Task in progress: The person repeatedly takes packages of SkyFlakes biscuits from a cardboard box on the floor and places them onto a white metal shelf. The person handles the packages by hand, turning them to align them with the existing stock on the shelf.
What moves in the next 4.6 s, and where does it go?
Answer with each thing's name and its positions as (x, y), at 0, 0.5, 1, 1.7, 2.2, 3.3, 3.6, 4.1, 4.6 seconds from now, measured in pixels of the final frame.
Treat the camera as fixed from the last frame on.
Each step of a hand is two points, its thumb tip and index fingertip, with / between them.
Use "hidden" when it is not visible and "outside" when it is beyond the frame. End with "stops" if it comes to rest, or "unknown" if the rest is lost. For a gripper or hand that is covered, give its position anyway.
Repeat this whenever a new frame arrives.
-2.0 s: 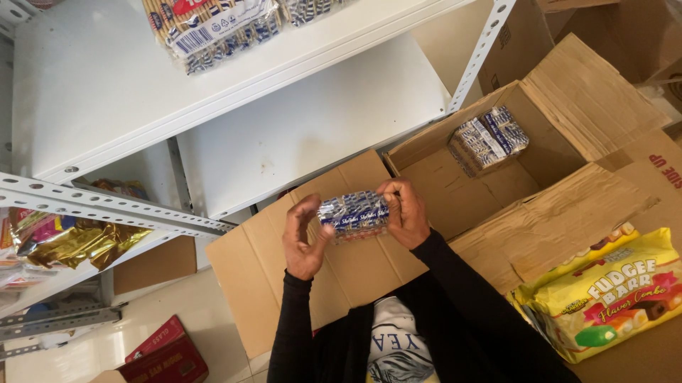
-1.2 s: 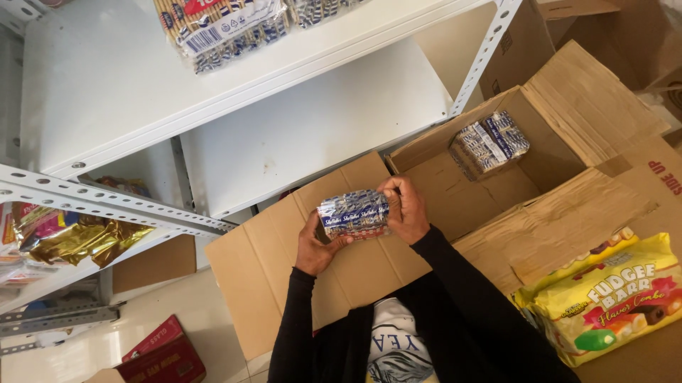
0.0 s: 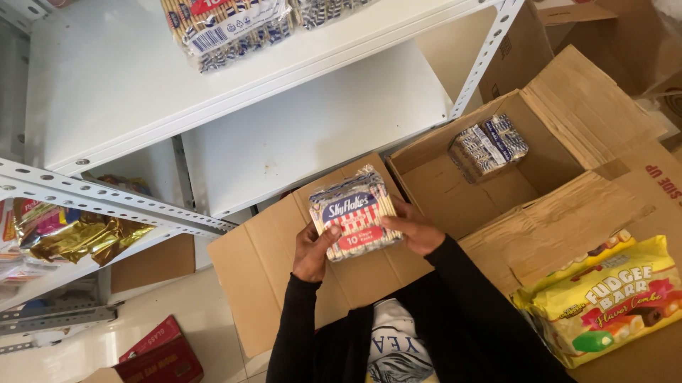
SkyFlakes biscuit pack: (355, 216) (355, 211) (340, 176) (236, 51) outside outside outside (180, 4) (180, 4)
left hand: (336, 229)/(338, 215) (328, 221)/(336, 213) (327, 241)/(279, 186) (206, 151)/(117, 100) (125, 51)/outside outside (172, 10)/outside (339, 146)/(309, 117) (405, 238)/(397, 214)
right hand: (386, 216)/(372, 197) (381, 197)/(366, 202) (380, 172)/(356, 167) (282, 96)/(283, 16) (243, 12)/outside outside outside (460, 99)/(461, 101) (494, 152)/(512, 150)

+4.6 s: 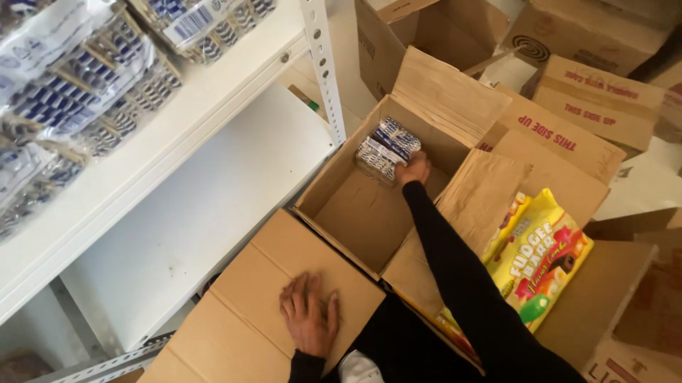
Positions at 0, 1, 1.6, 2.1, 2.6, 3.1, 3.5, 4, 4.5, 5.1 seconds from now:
SkyFlakes biscuit pack: (380, 159) (379, 171) (295, 289) (262, 320) (261, 306) (292, 313) (306, 302) (285, 299) (264, 288) (238, 294)
left hand: (333, 295)/(316, 276) (329, 300)/(317, 284) (295, 301)/(265, 271) (248, 324)/(244, 298) (269, 327)/(211, 312) (291, 344)/(242, 292) (272, 317)/(239, 283) (237, 299)/(246, 276) (230, 311)/(233, 281) (248, 330)/(186, 311)
right hand: (397, 161)/(411, 154) (382, 177)/(403, 168) (338, 291)/(319, 255) (287, 313)/(284, 262) (285, 288)/(280, 270) (303, 270)/(278, 272) (301, 273)/(276, 285) (301, 271)/(272, 302) (290, 278)/(289, 248) (266, 320)/(267, 253)

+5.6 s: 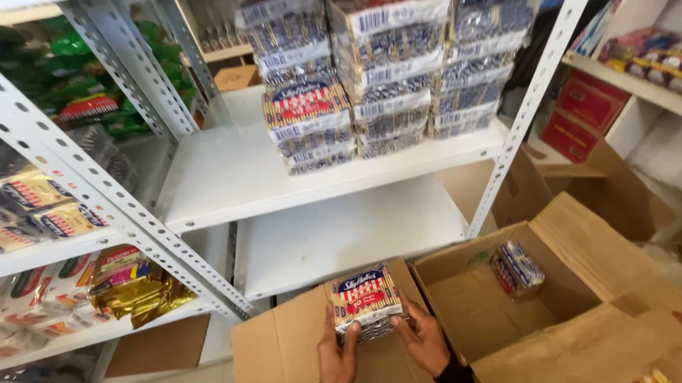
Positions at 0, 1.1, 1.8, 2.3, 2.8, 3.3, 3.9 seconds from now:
SkyFlakes biscuit pack: (365, 302) (295, 93) (302, 90) (305, 95) stops
SkyFlakes biscuit pack: (517, 269) (517, 269) (517, 269) (517, 269) (521, 262) (517, 265) (502, 275)
left hand: (355, 323)/(332, 305) (273, 124)/(236, 88) (281, 124)/(245, 93) (388, 267)/(373, 239) (418, 328)/(412, 304) (419, 328)/(413, 308) (422, 321)/(409, 296)
right hand: (395, 318)/(397, 290) (336, 106)/(344, 85) (348, 114)/(353, 103) (422, 259)/(423, 245) (513, 279)/(540, 268) (504, 279)/(538, 269) (533, 280)/(524, 270)

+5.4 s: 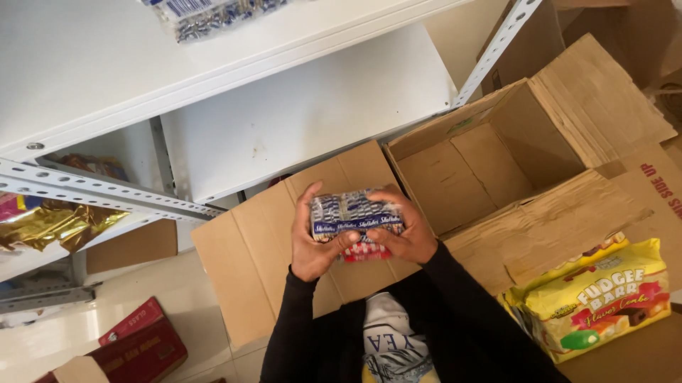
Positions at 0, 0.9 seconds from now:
SkyFlakes biscuit pack: (357, 221) (362, 242)
left hand: (357, 235)/(322, 184) (356, 259)/(342, 231)
right hand: (371, 231)/(371, 196) (378, 232)/(374, 232)

